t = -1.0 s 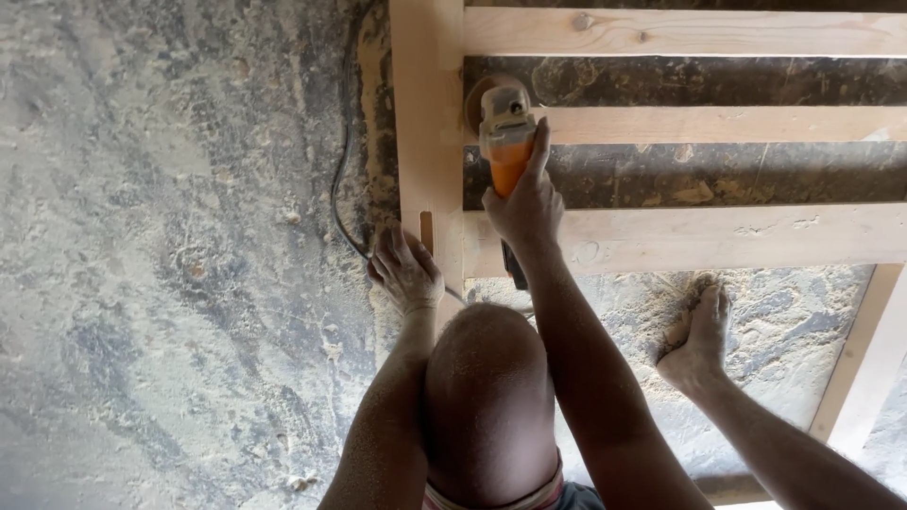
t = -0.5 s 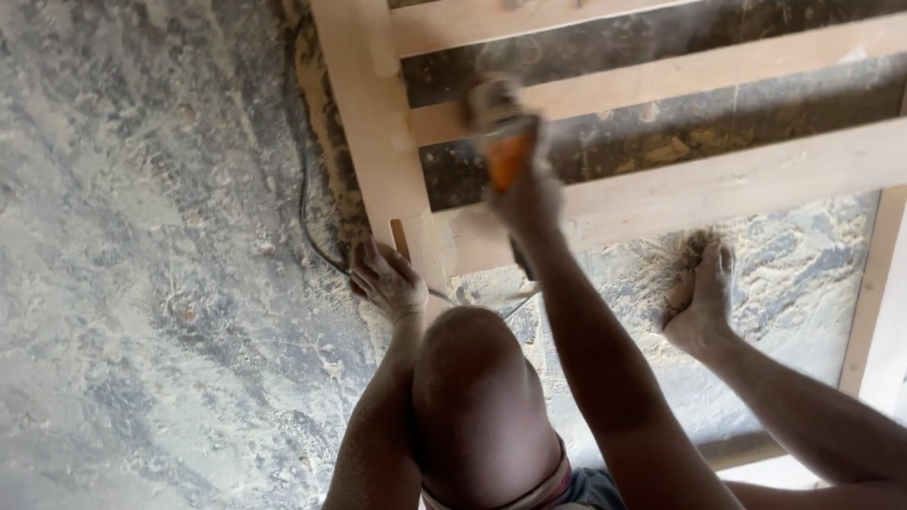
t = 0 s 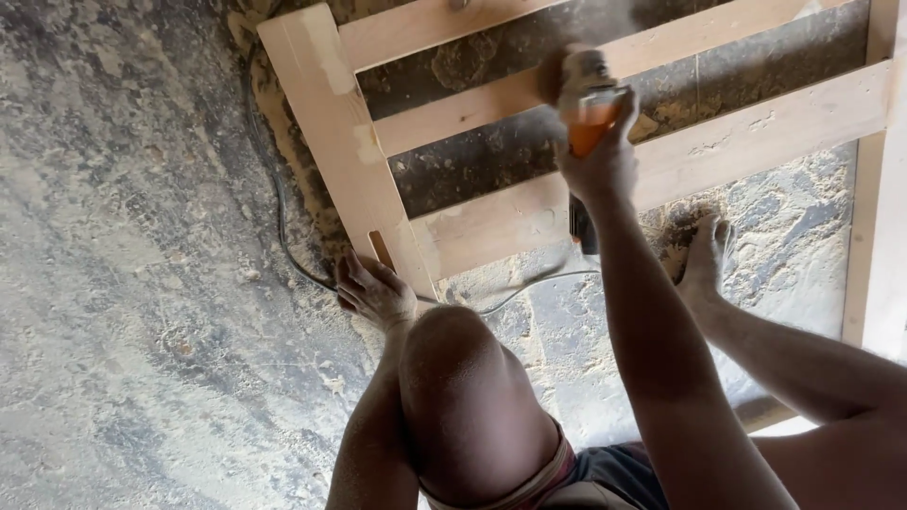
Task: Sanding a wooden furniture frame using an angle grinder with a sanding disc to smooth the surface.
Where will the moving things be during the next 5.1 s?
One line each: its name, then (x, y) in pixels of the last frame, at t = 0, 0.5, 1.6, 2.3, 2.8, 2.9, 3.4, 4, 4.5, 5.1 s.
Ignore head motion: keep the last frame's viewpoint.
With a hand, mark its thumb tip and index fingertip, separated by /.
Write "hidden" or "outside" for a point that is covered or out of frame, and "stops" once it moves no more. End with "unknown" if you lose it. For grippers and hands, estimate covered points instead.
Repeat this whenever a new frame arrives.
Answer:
orange corded angle grinder: (590, 125) (559, 136) (420, 152) (656, 96) (688, 94) (714, 83) (753, 79) (750, 55) (819, 31) (885, 18)
left hand: (377, 266)/(348, 250) (375, 262)/(348, 247) (374, 262)/(345, 246) (394, 260)/(360, 244) (510, 180)/(492, 158) (508, 169)/(487, 147) (520, 160)/(499, 138) (573, 146)/(545, 121) (591, 142)/(573, 119) (611, 140)/(601, 115)
right hand: (561, 141)/(618, 91) (552, 171)/(585, 98) (441, 197)/(450, 118) (632, 126)/(699, 72) (679, 129)/(738, 55) (689, 116)/(760, 50) (735, 105)/(804, 51) (725, 96)/(797, 17) (804, 54)/outside (862, 71)/outside

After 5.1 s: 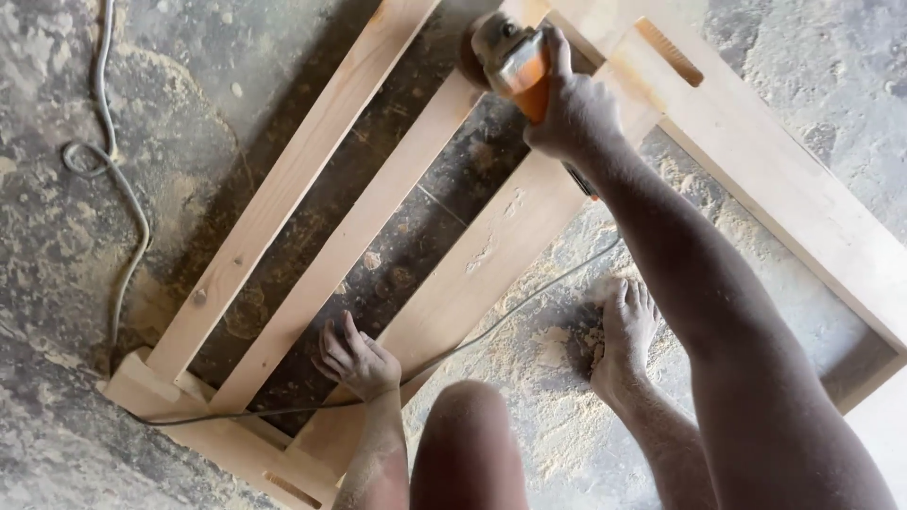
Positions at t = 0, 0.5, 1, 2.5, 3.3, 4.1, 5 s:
orange corded angle grinder: (527, 82) (455, 180) (462, 174) (560, 54) (573, 33) (528, 80) (766, 168)
left hand: (360, 335)/(346, 313) (360, 333)/(348, 313) (355, 341)/(351, 328) (465, 276)/(466, 261) (463, 273)/(464, 257) (461, 277)/(464, 270) (368, 361)/(364, 362)
right hand: (553, 128)/(559, 25) (480, 208)/(464, 156) (481, 209)/(469, 149) (570, 97)/outside (560, 84)/(577, 48) (527, 130)/(538, 50) (549, 121)/(553, 43)

